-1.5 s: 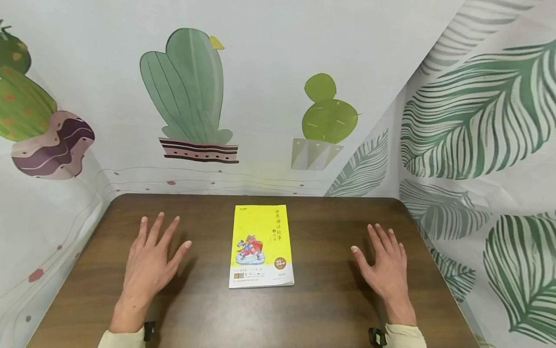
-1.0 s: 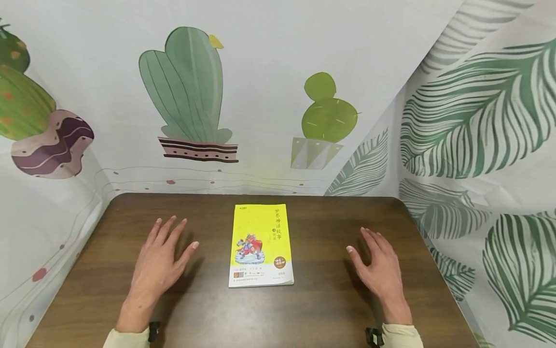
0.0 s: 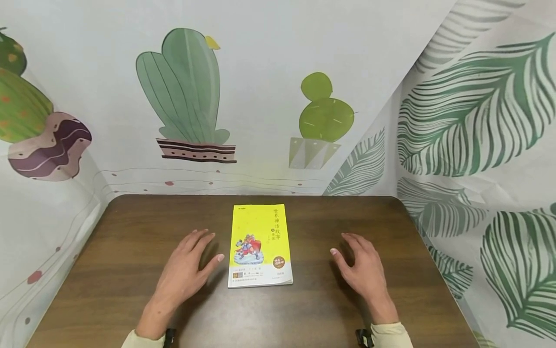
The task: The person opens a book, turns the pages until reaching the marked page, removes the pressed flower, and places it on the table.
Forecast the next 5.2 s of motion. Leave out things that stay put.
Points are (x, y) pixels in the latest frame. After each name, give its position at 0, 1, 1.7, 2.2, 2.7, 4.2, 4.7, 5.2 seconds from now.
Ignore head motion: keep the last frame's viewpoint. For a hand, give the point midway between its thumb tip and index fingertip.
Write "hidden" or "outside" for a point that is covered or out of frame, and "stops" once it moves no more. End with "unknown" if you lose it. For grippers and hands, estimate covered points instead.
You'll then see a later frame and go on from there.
yellow paperback book: (260, 245) (260, 245) (260, 245) (264, 243) (265, 243) (260, 243) (257, 243) (245, 242)
left hand: (219, 247) (235, 263) (238, 261) (241, 259) (241, 259) (241, 253) (227, 234) (194, 224)
right hand: (340, 244) (317, 254) (304, 255) (297, 250) (297, 245) (255, 257) (243, 266) (236, 277)

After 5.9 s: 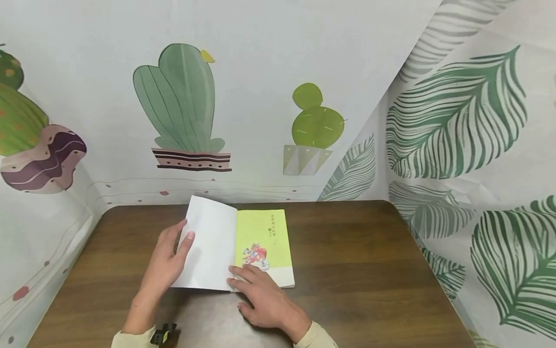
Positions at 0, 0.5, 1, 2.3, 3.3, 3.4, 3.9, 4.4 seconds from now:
left hand: (190, 228) (212, 245) (217, 253) (220, 258) (218, 258) (218, 258) (218, 259) (208, 240)
right hand: (235, 294) (238, 293) (251, 286) (280, 274) (274, 254) (270, 258) (248, 273) (240, 281)

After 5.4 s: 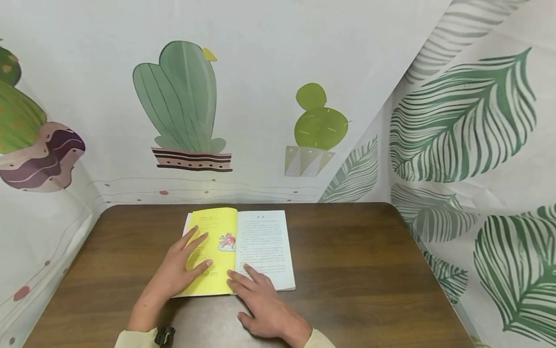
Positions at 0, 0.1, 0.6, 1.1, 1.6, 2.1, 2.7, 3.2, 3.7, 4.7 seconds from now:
left hand: (210, 249) (211, 254) (211, 260) unknown
right hand: (234, 299) (234, 299) (251, 286) (260, 286) (266, 288) (274, 286) (292, 277) (286, 267) (259, 269) (232, 279)

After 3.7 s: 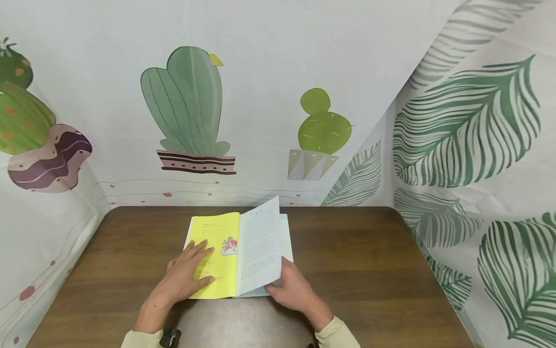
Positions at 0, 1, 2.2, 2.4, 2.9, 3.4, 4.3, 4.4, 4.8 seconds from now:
left hand: (214, 264) (194, 233) (214, 262) stops
right hand: (262, 272) (234, 281) (243, 288) (244, 289) (252, 294) (256, 294) (290, 285) (292, 281) (287, 274)

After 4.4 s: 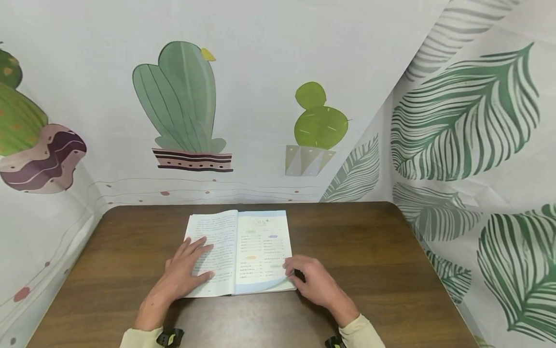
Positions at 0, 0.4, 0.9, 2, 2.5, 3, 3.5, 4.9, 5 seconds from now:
left hand: (213, 261) (213, 261) (215, 259) (194, 236) (210, 260) stops
right hand: (290, 278) (286, 271) (253, 276) (232, 288) (234, 286) (239, 282) (248, 292) (279, 283) (283, 280)

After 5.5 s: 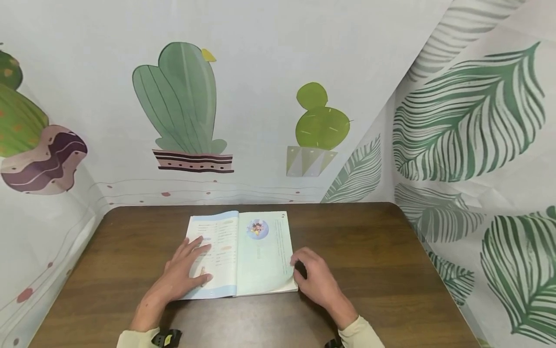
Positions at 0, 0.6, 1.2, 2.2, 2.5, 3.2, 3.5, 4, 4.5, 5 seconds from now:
left hand: (211, 261) (211, 262) (211, 261) (190, 237) (200, 247) (206, 263) (209, 262) (209, 267) (209, 267) unknown
right hand: (295, 269) (283, 268) (254, 276) (240, 290) (240, 290) (252, 288) (257, 291) (266, 291) (282, 285) (297, 276)

